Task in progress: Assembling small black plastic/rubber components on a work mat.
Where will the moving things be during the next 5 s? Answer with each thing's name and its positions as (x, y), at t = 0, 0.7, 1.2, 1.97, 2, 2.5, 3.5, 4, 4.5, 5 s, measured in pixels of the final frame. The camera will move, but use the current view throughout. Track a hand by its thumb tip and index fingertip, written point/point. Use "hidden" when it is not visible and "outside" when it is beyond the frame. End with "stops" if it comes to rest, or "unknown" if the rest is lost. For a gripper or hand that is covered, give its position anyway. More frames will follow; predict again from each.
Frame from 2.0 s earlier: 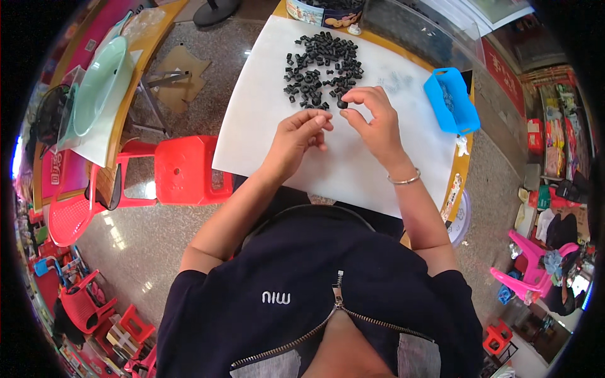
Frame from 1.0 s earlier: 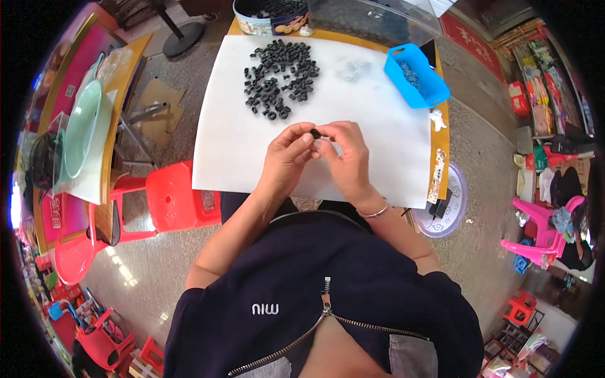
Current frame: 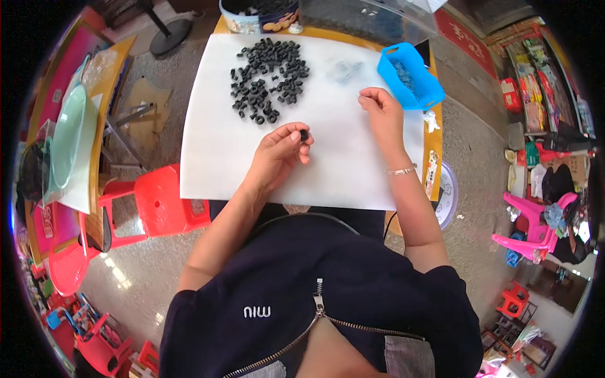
black round cap: (303, 135) (312, 136) (309, 140) (294, 134) (293, 134) (290, 131) (295, 138) stops
small black plug: hidden hidden hidden (291, 101) (295, 101) (301, 126) (296, 138) hidden hidden hidden
small metal spring: (360, 97) (315, 136) hidden hidden hidden hidden hidden hidden hidden hidden
left hand: (298, 132)/(308, 129) (304, 135)/(315, 130) (301, 139)/(312, 133) (286, 135)/(298, 129) (284, 134)/(297, 128) (282, 131)/(294, 126) (289, 136)/(298, 130) (297, 140)/(306, 136) (295, 137)/(306, 132) (291, 139)/(303, 142)
right hand: (361, 100)/(361, 95) (324, 137)/(315, 129) (334, 121)/(328, 113) (296, 102)/(292, 97) (298, 103)/(294, 99) (305, 131)/(301, 121) (308, 138)/(296, 130) (310, 143)/(301, 137) (307, 145)/(300, 131) (286, 132)/(277, 128)

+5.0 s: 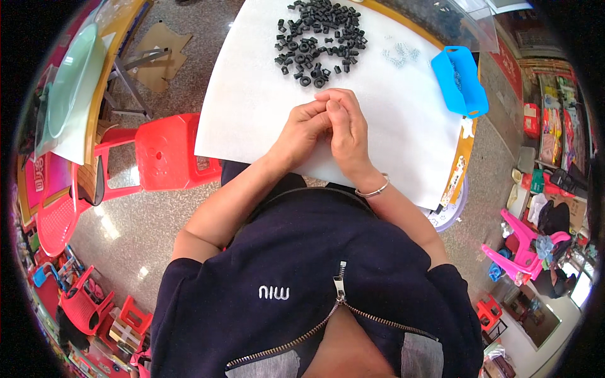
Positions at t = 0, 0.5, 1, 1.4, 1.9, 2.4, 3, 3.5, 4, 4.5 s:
black round cap: (319, 82) (319, 82) (319, 82) (319, 82) (340, 88) (335, 101) stops
left hand: (333, 110)/(344, 115) (330, 103)/(346, 114) (330, 101)/(346, 108) (333, 109)/(342, 117) (327, 99)/(333, 93) (325, 101)/(333, 96) stops
right hand: (333, 102)/(321, 96) (343, 119)/(337, 108) outside (328, 92)/(331, 82) (345, 90)/(344, 89) (387, 70)/(385, 71) (396, 71)/(395, 67) (394, 71)/(393, 62) (401, 74)/(400, 68) (394, 71)/(395, 67)

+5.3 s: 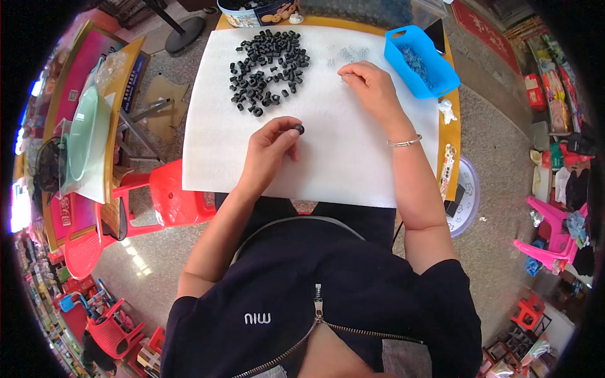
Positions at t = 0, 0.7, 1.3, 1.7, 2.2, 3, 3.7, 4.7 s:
black round cap: (299, 129) (278, 116) stops
left hand: (296, 134)/(301, 126) (332, 80)/(330, 78) (330, 85)/(327, 82) (331, 88)/(330, 84) (335, 87)/(334, 80) (331, 86)/(332, 80) (330, 86)/(331, 78) (327, 84)/(327, 75)

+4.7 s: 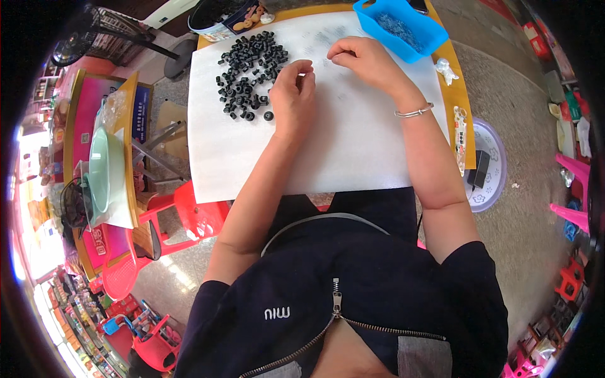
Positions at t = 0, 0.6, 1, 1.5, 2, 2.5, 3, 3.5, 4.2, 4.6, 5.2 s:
black round cap: (268, 115) (268, 115) (280, 119) (296, 125) (302, 139) (306, 139) (293, 129) (292, 127) (281, 130) (266, 119) (264, 115)
small black plug: hidden hidden hidden hidden hidden hidden hidden hidden hidden (278, 89) (274, 105)
small metal spring: hidden hidden hidden hidden hidden hidden (344, 95) (295, 128) hidden hidden hidden
left hand: (310, 73)/(308, 64) (258, 115)/(257, 112) (276, 114)/(274, 107) (288, 128)/(298, 115) (307, 147)/(304, 121) (305, 147)/(307, 133) (290, 133)/(298, 120) (287, 128)/(296, 120) (278, 130)/(290, 118) (262, 123)/(272, 110) (260, 118)/(269, 107)
right hand: (337, 58)/(333, 55) (334, 48)/(333, 46) (334, 36)/(332, 34) (342, 116)/(340, 112) (313, 139)/(308, 131) (321, 143)/(319, 138) (348, 95)/(344, 89) (300, 126)/(297, 122) (285, 124)/(286, 121) (284, 91)/(278, 86) (281, 107)/(274, 100)

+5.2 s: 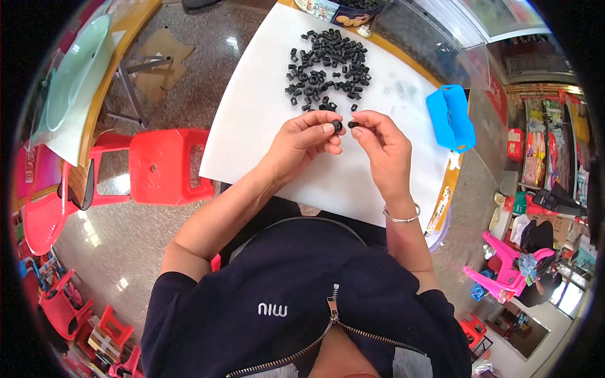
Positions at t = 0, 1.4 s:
black round cap: (337, 126) (350, 130)
left hand: (330, 126)/(339, 119) (344, 126)/(351, 127)

